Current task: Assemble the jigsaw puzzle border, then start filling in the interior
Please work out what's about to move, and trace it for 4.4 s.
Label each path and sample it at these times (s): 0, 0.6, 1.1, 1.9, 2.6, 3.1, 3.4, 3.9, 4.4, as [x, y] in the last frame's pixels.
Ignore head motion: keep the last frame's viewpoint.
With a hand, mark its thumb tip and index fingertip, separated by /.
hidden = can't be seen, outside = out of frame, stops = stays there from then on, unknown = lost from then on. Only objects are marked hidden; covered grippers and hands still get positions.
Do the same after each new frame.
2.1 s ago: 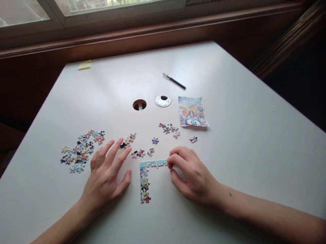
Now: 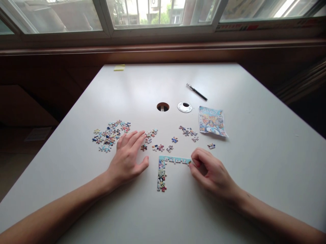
left hand: [145, 156]/[148, 137] [149, 159]/[150, 140] [140, 149]/[141, 133] [142, 151]/[142, 145] [143, 150]/[144, 148] stops

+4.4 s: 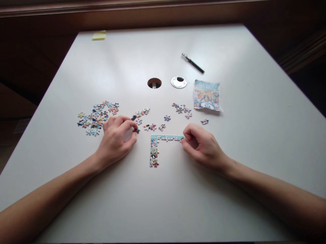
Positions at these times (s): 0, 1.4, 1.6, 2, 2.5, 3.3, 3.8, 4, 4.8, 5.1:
multicolored jigsaw edge piece: [139, 122] [139, 122] [139, 122] [139, 122] [139, 122] [139, 122] [139, 122] [139, 122] [138, 122] [137, 130]
left hand: [134, 132]/[136, 130] [134, 132]/[136, 129] [134, 132]/[136, 129] [134, 132]/[136, 130] [134, 132]/[135, 130] [133, 132]/[134, 130] [133, 132]/[134, 130] [133, 133]/[134, 131] [135, 134]/[141, 124] [133, 134]/[138, 133]

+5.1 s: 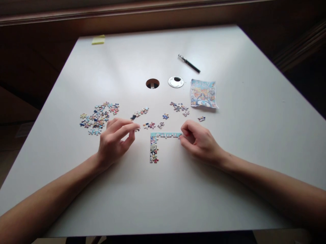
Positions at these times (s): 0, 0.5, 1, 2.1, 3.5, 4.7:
multicolored jigsaw edge piece: [137, 128] [157, 175] [154, 168] [154, 166] stops
left hand: [134, 132]/[138, 131] [150, 175]/[151, 179] [148, 168]/[152, 169] [149, 161]/[156, 149] [138, 140]/[141, 129] [140, 135]/[154, 129]
right hand: [184, 137]/[190, 137] [185, 137]/[190, 137] [184, 138]/[190, 138] [182, 139]/[176, 139] [183, 137]/[183, 135] [185, 134]/[186, 128]

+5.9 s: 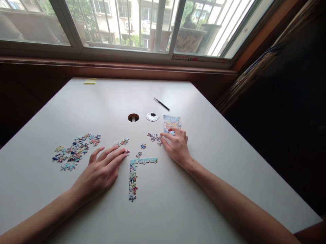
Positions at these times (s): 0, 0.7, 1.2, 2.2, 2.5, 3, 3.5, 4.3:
dark patterned jigsaw piece: [161, 138] [164, 136] [151, 158] [133, 194] [134, 198] [128, 209] [129, 208] [131, 206]
left hand: [117, 166]/[129, 156] [117, 166]/[129, 155] [116, 168]/[123, 167] [133, 198]/[132, 189] [129, 202]/[131, 192] [125, 211]/[128, 210] [128, 208]/[129, 208] [125, 213]/[127, 209]
right hand: [164, 138]/[161, 135] [167, 138]/[165, 136] [152, 158]/[152, 154] [139, 197]/[140, 194] [142, 197]/[141, 199] [139, 208]/[134, 211] [139, 207]/[133, 212] [152, 172]/[150, 174]

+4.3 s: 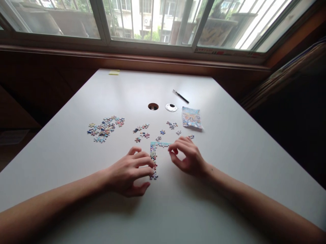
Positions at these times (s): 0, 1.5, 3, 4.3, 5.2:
blue jigsaw piece: [162, 132] [178, 137] [164, 156] [162, 162] [156, 177]
left hand: [148, 182]/[151, 179] [147, 174]/[149, 174] [154, 173]/[156, 156] [153, 172]/[156, 156] [152, 171]/[156, 157]
right hand: [172, 153]/[171, 155] [180, 137]/[180, 136] [170, 159]/[166, 160] [168, 166]/[165, 163] [162, 178]/[161, 179]

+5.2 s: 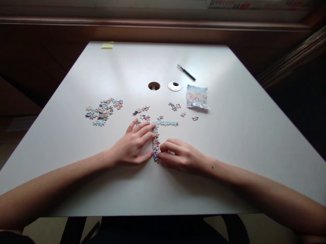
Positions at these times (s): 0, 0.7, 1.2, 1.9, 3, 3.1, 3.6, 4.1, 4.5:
left hand: [152, 152]/[156, 139] [152, 152]/[156, 138] [153, 152]/[157, 137] [154, 153]/[156, 135] [153, 153]/[159, 132] stops
right hand: [162, 158]/[161, 159] [163, 158]/[166, 160] [163, 158]/[162, 158] [176, 128]/[175, 127] [177, 126]/[173, 124] [178, 125]/[173, 124] [179, 126]/[174, 123] [174, 131]/[167, 122] [181, 127]/[180, 122]

